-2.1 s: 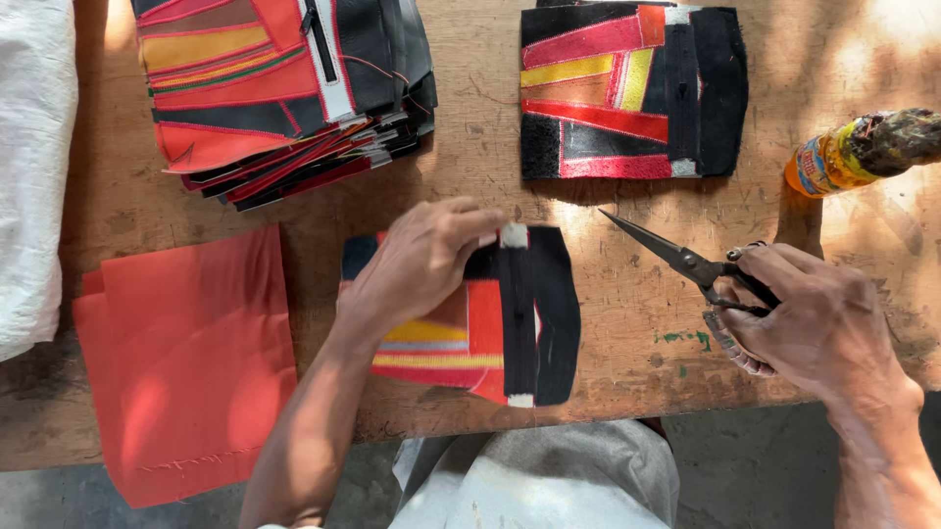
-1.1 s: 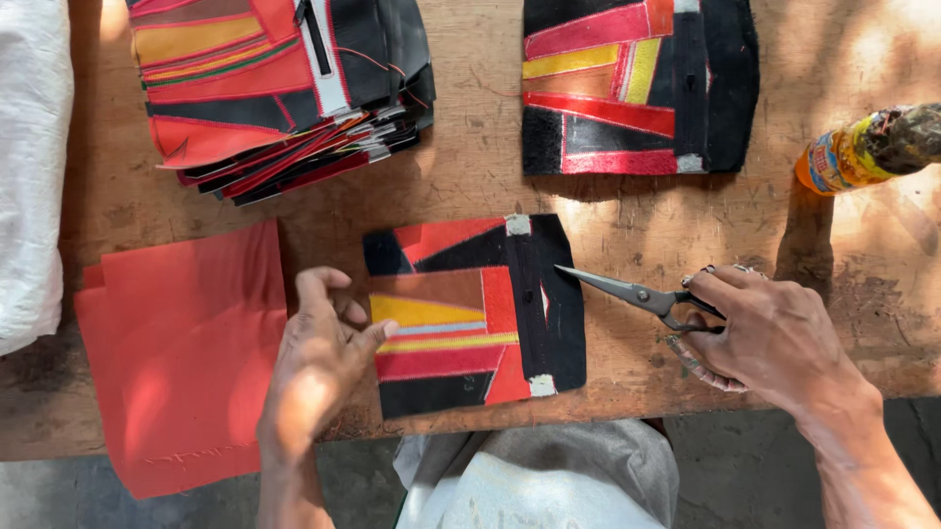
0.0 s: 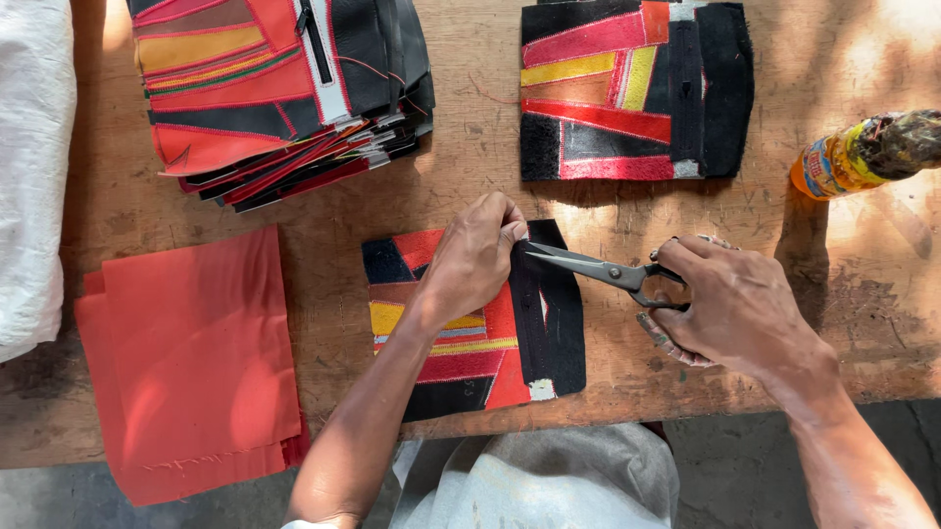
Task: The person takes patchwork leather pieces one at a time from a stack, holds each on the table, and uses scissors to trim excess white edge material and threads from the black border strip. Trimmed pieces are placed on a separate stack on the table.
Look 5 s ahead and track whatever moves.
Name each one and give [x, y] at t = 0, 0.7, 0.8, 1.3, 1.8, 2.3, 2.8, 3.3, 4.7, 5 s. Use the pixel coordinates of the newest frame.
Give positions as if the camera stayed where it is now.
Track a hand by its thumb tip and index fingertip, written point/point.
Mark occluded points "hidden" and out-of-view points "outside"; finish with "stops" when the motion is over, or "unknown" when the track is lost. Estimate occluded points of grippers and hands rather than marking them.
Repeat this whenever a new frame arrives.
black metal scissors: [622, 275] [622, 273] [630, 271] [646, 291] [646, 288] [636, 289] [619, 285] [620, 290] [787, 208] [776, 196]
patchwork leather piece with yellow wedge and thin stripes: [475, 320] [474, 321] [475, 321] [474, 322] [475, 319] [476, 319] [473, 320] [488, 324] [633, 82] [641, 77]
left hand: [525, 218]/[515, 227] [507, 225]/[516, 219] [521, 258]/[524, 249] [509, 266]/[522, 268] [532, 294]/[512, 273] [519, 266]/[511, 263] [520, 260]/[512, 259] [406, 316]/[364, 286] [579, 147]/[524, 15] [608, 172]/[600, 71]
right hand: [656, 315]/[667, 273] [657, 300]/[675, 280] [669, 300]/[684, 272] [681, 327]/[691, 277] [661, 325]/[694, 279] [669, 320]/[688, 276] [646, 316]/[664, 285] [654, 318]/[667, 305] [784, 244]/[801, 259] [779, 240]/[803, 242]

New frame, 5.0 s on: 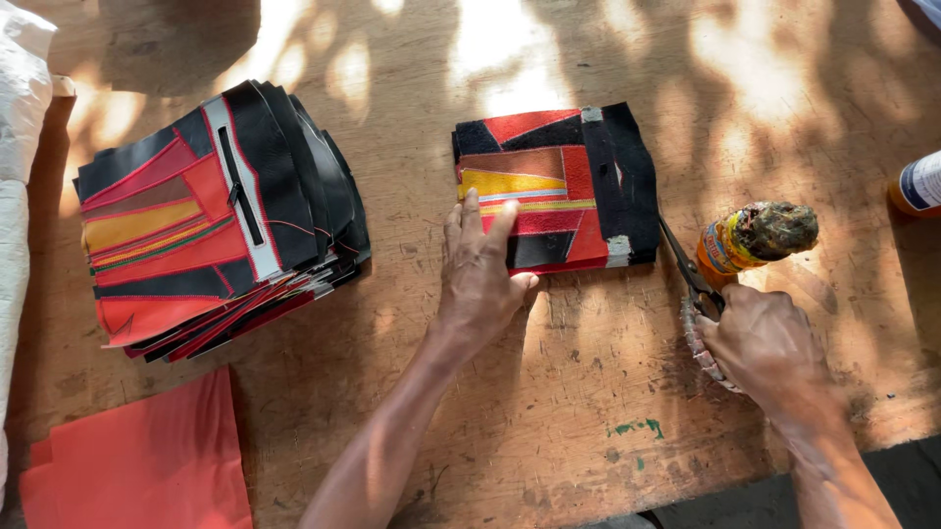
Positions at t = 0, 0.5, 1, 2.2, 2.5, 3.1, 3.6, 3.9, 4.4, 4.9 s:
black metal scissors: [694, 278] [706, 276] [541, 341] [591, 449] [553, 442] [576, 406] [617, 366] [623, 370] [580, 406] [564, 381]
patchwork leather piece with yellow wedge and thin stripes: [553, 190] [530, 192] stops
patchwork leather piece with long red and ochre strips: [194, 215] [194, 215] [206, 203] [388, 407] [383, 413] [375, 419] outside [386, 454] [402, 423] [403, 422]
left hand: [534, 282]/[510, 199] [449, 313]/[434, 257] [228, 285]/[211, 250] [454, 427]/[444, 425] [448, 425]/[437, 421] [421, 509]/[428, 488] outside [387, 397]/[411, 354] [457, 375]/[451, 357] [447, 353]/[440, 352]
right hand: [706, 318]/[727, 318] [684, 324]/[704, 341] [560, 392]/[591, 386] [622, 481]/[630, 432] [589, 473]/[589, 426] [606, 434]/[614, 404] [650, 394]/[654, 364] [655, 404]/[656, 366] [607, 434]/[616, 395] [595, 417]/[595, 364]

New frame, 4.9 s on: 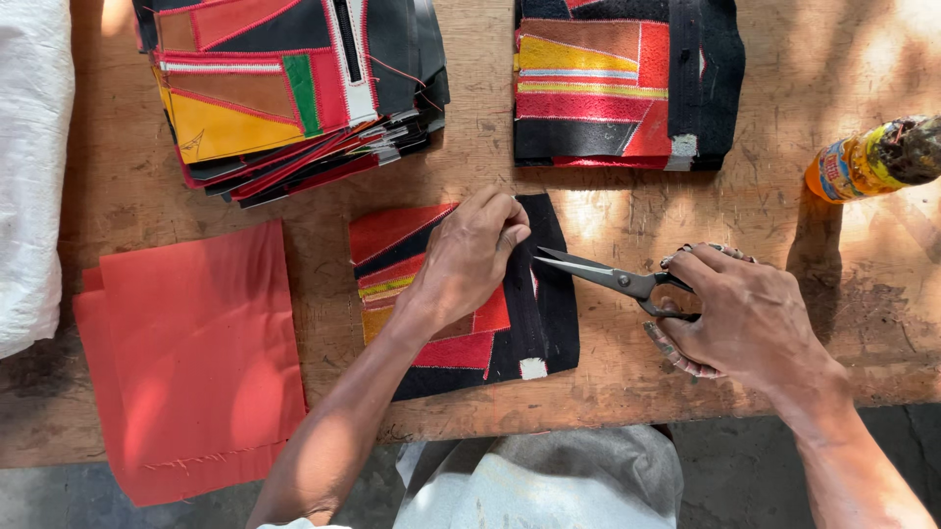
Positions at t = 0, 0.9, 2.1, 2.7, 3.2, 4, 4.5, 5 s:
black metal scissors: [632, 282] [613, 272] [630, 267] [629, 263] [614, 251] [644, 271] [748, 255] [797, 198]
patchwork leather piece with long red and ochre strips: [465, 295] [465, 297] [464, 296] [464, 296] [464, 296] [464, 295] [516, 251] [628, 65]
left hand: [524, 229]/[515, 229] [499, 201]/[496, 212] [520, 212]/[508, 214] [500, 214]/[510, 211] [515, 203]/[500, 206] [399, 303]/[338, 303] [423, 264]/[409, 227] [555, 43]/outside
right hand: [660, 320]/[671, 269] [644, 299]/[661, 272] [656, 307]/[673, 259] [660, 301]/[675, 257] [645, 288]/[665, 253] [673, 307]/[693, 301] [741, 285]/[744, 283] [811, 233]/[822, 225]

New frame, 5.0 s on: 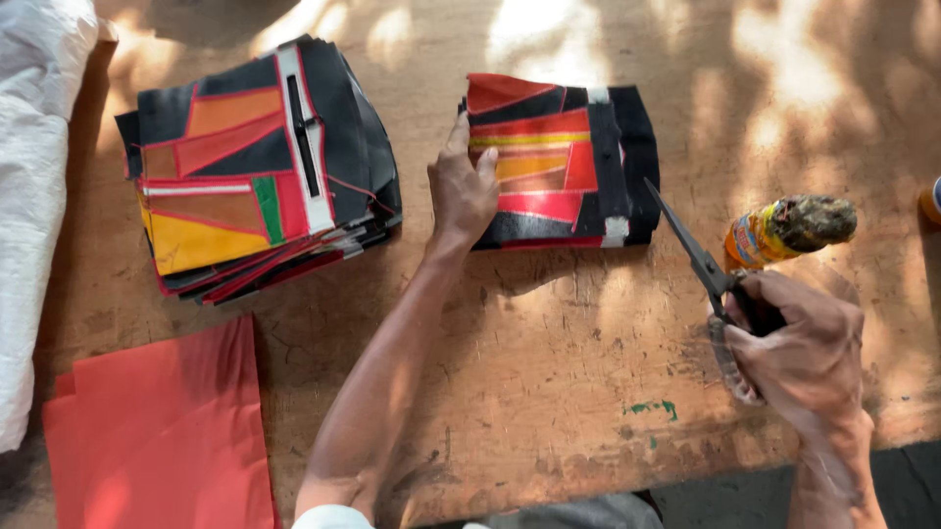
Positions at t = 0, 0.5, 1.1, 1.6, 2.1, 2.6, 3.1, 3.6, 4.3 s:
black metal scissors: [710, 275] [638, 291] [624, 332] [613, 403] [562, 404] [539, 394] [574, 399] [560, 417] [566, 385]
patchwork leather piece with yellow corner: [253, 159] [262, 155] [386, 369] [386, 366] [381, 372] [380, 372] [379, 372] [378, 375] [371, 378]
left hand: [492, 151]/[464, 110] [340, 234]/[318, 174] [430, 445]/[437, 435] [445, 403]/[444, 402] [441, 389]/[432, 391] [439, 387]/[430, 389] [433, 434]/[453, 418] [430, 418]/[437, 408] [441, 493]/[430, 432]
right hand: [727, 305]/[735, 297] [659, 324]/[673, 311] [652, 374]/[659, 341] [645, 441]/[646, 386] [596, 431]/[595, 379] [573, 413]/[575, 378] [604, 416]/[609, 385] [591, 450]/[587, 388] [593, 412]/[598, 373]

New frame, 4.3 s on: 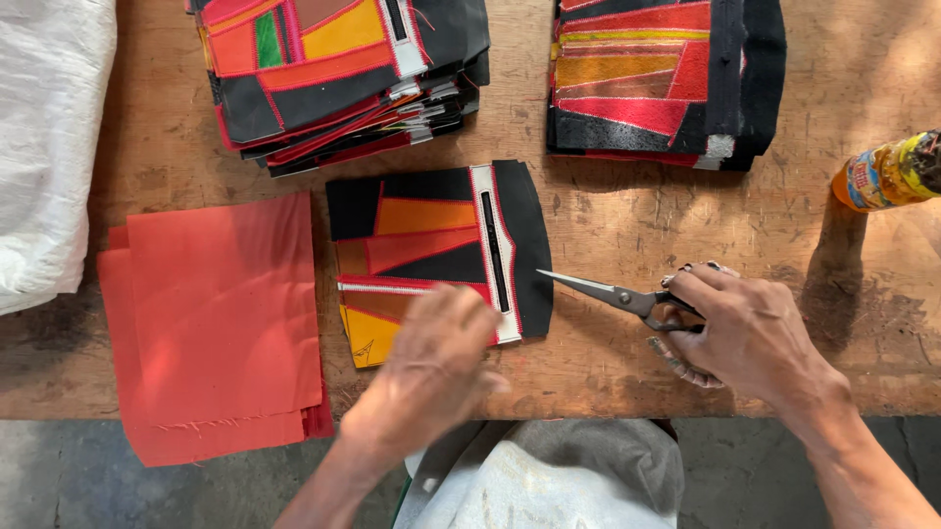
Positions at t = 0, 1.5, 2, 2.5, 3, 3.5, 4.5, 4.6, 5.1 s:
black metal scissors: [632, 301] [656, 297] [647, 281] [636, 276] [653, 285] [655, 315] [649, 287] [655, 290] [698, 269]
patchwork leather piece with yellow corner: [440, 262] [487, 313] [488, 314] [488, 314] [487, 314] [492, 316] [487, 314] [487, 314] [545, 303]
left hand: [500, 383]/[496, 323] [550, 236]/[542, 240] [556, 240]/[536, 234] [546, 230]/[534, 231] [538, 264]/[543, 255] [538, 258]/[540, 253] [395, 212]/[405, 153] [426, 267]/[379, 227] [464, 263]/[477, 243]
right hand: [658, 331]/[670, 293] [684, 328]/[700, 288] [681, 318]/[692, 272] [673, 313]/[687, 271] [680, 318]/[698, 290] [696, 341]/[704, 309] [670, 321]/[701, 297] [671, 325]/[699, 300] [716, 302]/[728, 271]

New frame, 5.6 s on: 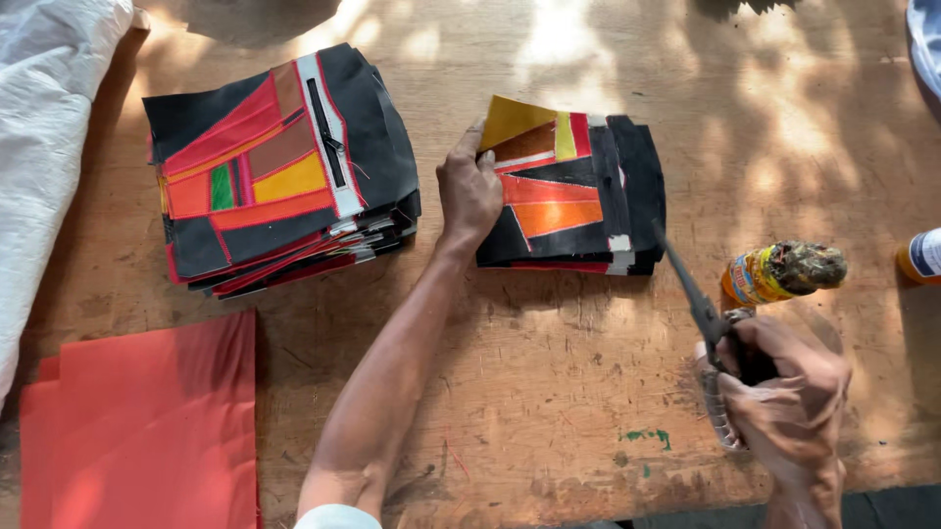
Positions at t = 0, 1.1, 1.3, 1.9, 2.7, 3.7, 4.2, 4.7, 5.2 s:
black metal scissors: [707, 319] [639, 336] [611, 337] [635, 368] [591, 437] [588, 395] [588, 432] [576, 416] [623, 366]
patchwork leather piece with yellow corner: [562, 184] [584, 174] stops
patchwork leather piece with green and yellow center: [279, 159] [279, 159] [280, 154] [417, 365] [419, 372] [419, 369] [419, 373] [414, 375] [407, 382]
left hand: [488, 144]/[486, 102] [358, 237]/[346, 192] [305, 238]/[298, 199] [440, 466]/[453, 439] [485, 386]/[477, 391] [468, 429]/[483, 424] [486, 411]/[478, 407] [493, 480]/[481, 477] [398, 454]/[419, 413]
right hand: [711, 358]/[722, 333] [656, 379]/[665, 356] [632, 375]/[640, 351] [649, 399]/[662, 379] [620, 468]/[633, 426] [617, 428]/[624, 413] [627, 465]/[621, 409] [606, 441]/[611, 413] [644, 388]/[654, 391]

